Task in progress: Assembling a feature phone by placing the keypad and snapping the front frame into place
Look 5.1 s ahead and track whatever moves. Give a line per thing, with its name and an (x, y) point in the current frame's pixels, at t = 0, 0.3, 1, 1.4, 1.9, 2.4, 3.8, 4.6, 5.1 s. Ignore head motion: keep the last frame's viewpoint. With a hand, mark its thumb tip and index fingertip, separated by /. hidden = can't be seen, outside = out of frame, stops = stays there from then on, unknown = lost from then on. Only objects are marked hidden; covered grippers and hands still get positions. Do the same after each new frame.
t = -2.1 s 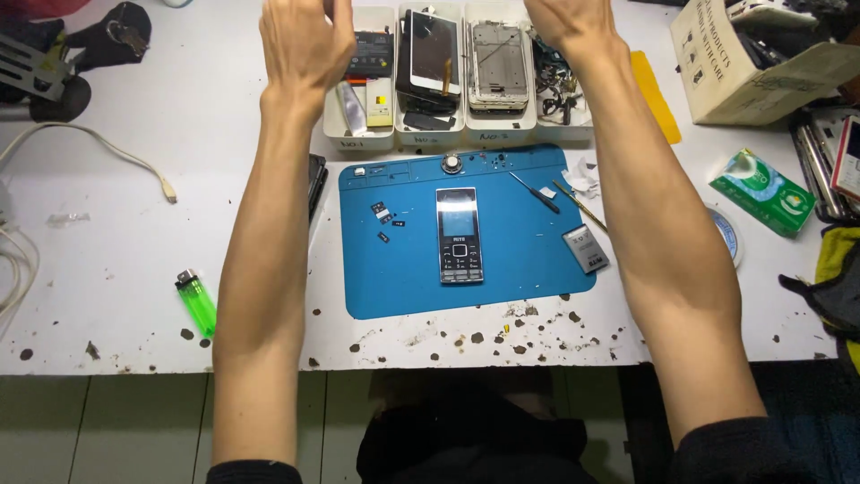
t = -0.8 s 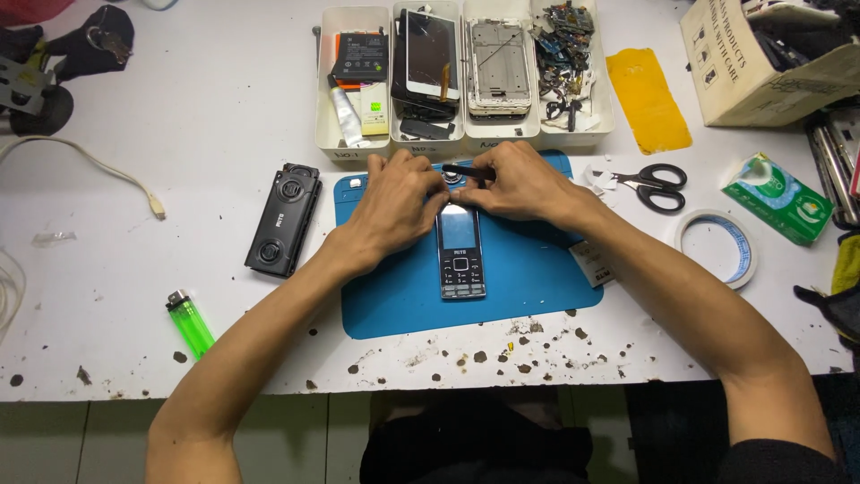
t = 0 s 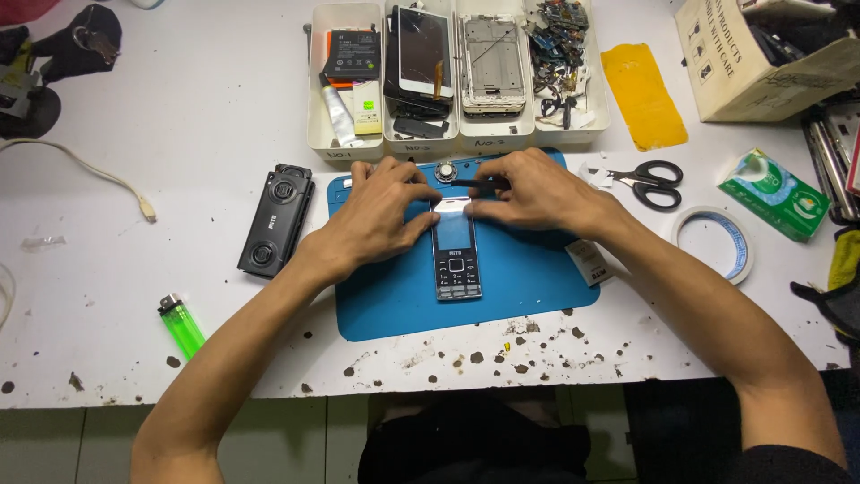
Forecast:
black tweezers: (486, 184) (482, 194) (527, 204) (516, 273) (504, 286) (529, 254) (553, 173) stops
left hand: (437, 224)/(435, 204) (444, 244)/(436, 202) (420, 215)/(419, 202) (430, 296)/(435, 268) (438, 284)/(438, 267) (395, 234)/(405, 229) (361, 226)/(372, 227) (352, 223)/(349, 222) (352, 221)/(350, 218)
right hand: (464, 214)/(472, 190) (464, 250)/(471, 191) (483, 227)/(483, 210) (482, 291)/(473, 262) (480, 285)/(471, 262) (497, 246)/(490, 254) (518, 187)/(511, 168) stops

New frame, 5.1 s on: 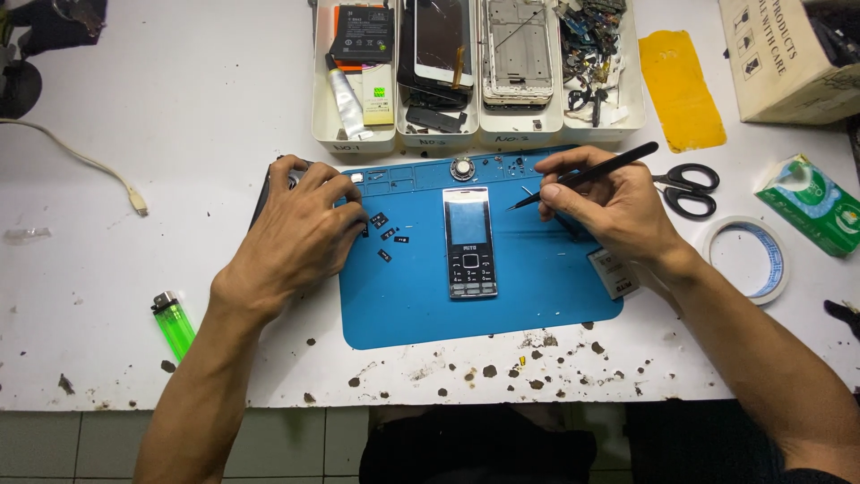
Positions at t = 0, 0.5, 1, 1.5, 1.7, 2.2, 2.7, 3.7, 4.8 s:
black tweezers: (586, 175) (570, 193) (556, 206) (555, 207) (555, 206) (571, 199) (564, 249) (532, 272) (501, 295)
left hand: (360, 222)/(357, 219) (346, 201)/(331, 215) (351, 223)/(351, 217) (361, 231)/(355, 229) (362, 230)/(358, 229) (361, 230)/(360, 234) (413, 248)/(424, 230) (452, 269)/(458, 248) (453, 300)/(461, 267)
right hand: (546, 191)/(541, 166) (532, 216)/(526, 194) (523, 224)/(514, 205) (518, 221)/(509, 211) (519, 220)/(507, 213) (533, 208)/(517, 207) (494, 250)/(484, 243) (485, 254)/(479, 255) (472, 283)/(469, 286)

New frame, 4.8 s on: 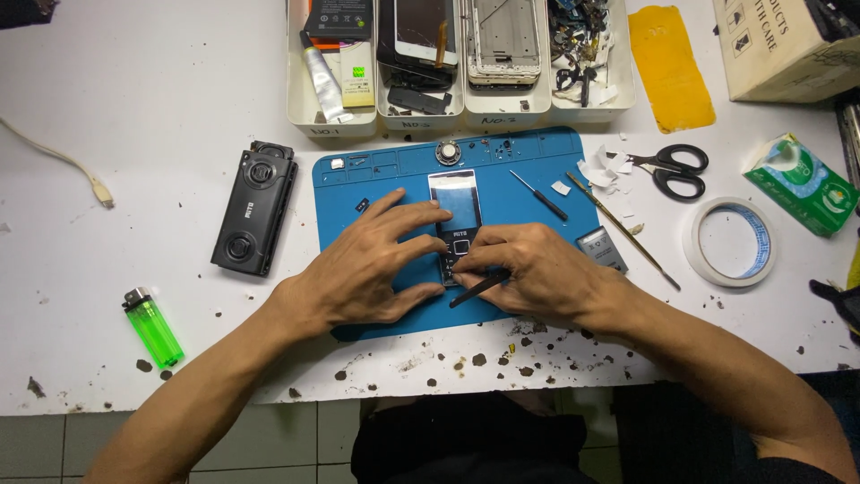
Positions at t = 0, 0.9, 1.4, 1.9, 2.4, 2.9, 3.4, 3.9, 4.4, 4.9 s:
black tweezers: (489, 282) (476, 281) (486, 278) (505, 273) (491, 288) (484, 289) (484, 285) (499, 315) (496, 311) (498, 307)
left hand: (440, 288)/(448, 254) (442, 285)/(446, 282) stops
right hand: (460, 270)/(456, 274) (456, 274)/(455, 272) (466, 265)/(459, 266) (468, 276)/(469, 246) (458, 271)/(454, 266) (456, 269)/(454, 267) (456, 265)/(454, 266) (469, 286)/(464, 278) stops

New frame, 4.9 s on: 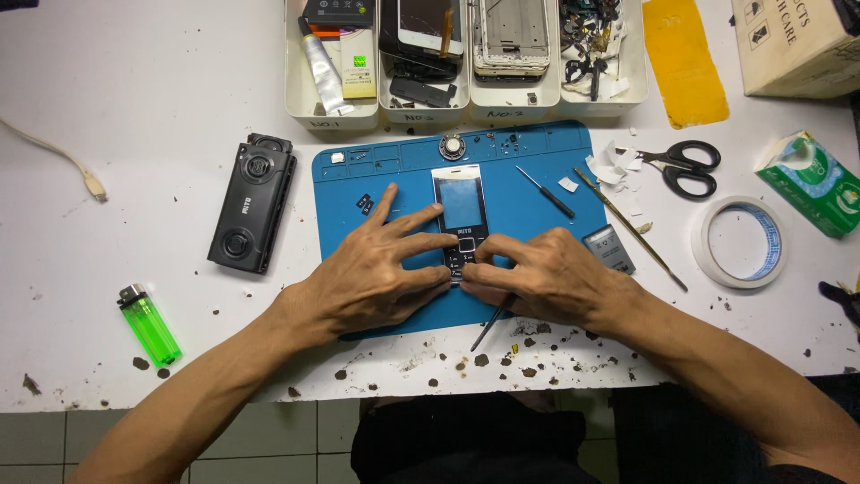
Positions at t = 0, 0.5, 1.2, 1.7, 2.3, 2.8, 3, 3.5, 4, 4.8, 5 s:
black tweezers: (503, 308) (502, 313) (503, 310) (497, 316) (501, 318) (498, 316) (496, 319) (530, 227) (525, 187) hidden hidden
left hand: (446, 283)/(451, 280) (444, 282)/(448, 281) (445, 281)/(455, 278) (449, 277)/(448, 276) (446, 276)/(445, 278) (451, 274)/(443, 276) (450, 274)/(447, 274) (437, 252)/(439, 251) (419, 214)/(417, 213) (397, 193)/(394, 197) (402, 200)/(382, 230)
right hand: (472, 280)/(471, 278) (481, 282)/(469, 279) (475, 281)/(460, 274) (482, 282)/(460, 274) (480, 283)/(460, 275) (481, 280)/(464, 274) (484, 278)/(464, 275) (506, 252)/(503, 229) (532, 204)/(532, 185) (484, 302)/(469, 164) (485, 296)/(463, 166)

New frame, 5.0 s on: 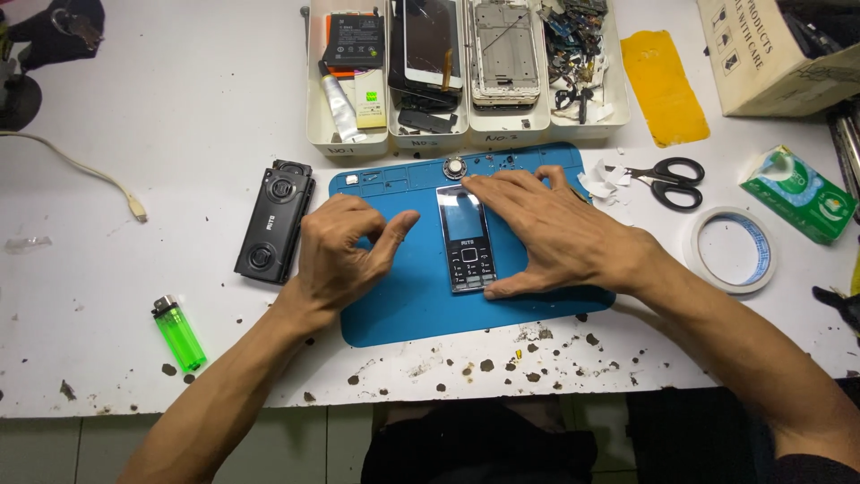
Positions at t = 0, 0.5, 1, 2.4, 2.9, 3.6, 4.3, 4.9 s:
black phone front frame with keypad: (466, 239) (472, 231) (476, 186) (467, 203) stops
left hand: (409, 212)/(392, 240) (432, 225)/(425, 179) (456, 243)/(452, 152) (438, 252)/(442, 168) (437, 256)/(454, 186) (438, 253)/(458, 194) (431, 222)/(445, 189) (445, 248)/(456, 221)
right hand: (487, 301)/(463, 183) (490, 292)/(472, 156) (499, 246)/(529, 109) (489, 247)/(478, 217) stops

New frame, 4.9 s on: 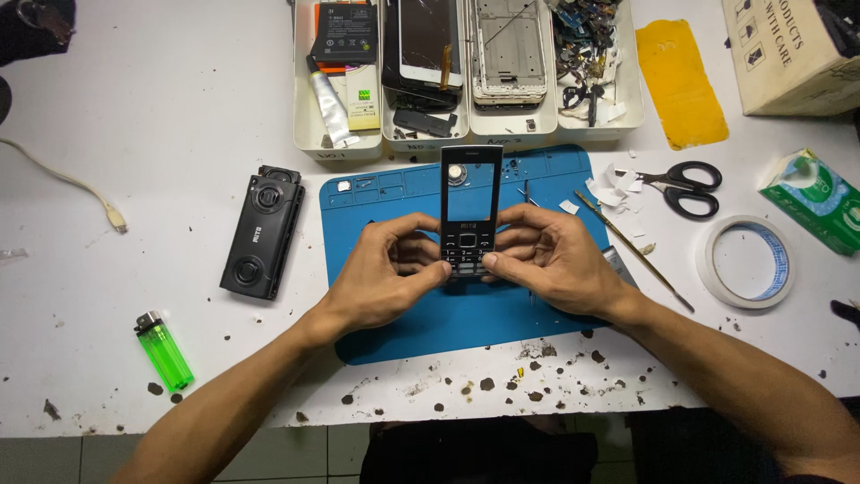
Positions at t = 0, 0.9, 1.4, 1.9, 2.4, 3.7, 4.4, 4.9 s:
left hand: (443, 265)/(455, 235) (456, 259)/(455, 247) (453, 261)/(457, 249) (447, 254)/(470, 234) (443, 267)/(460, 238) (456, 272)/(463, 253) (455, 267)/(471, 247) (449, 282)/(461, 257)

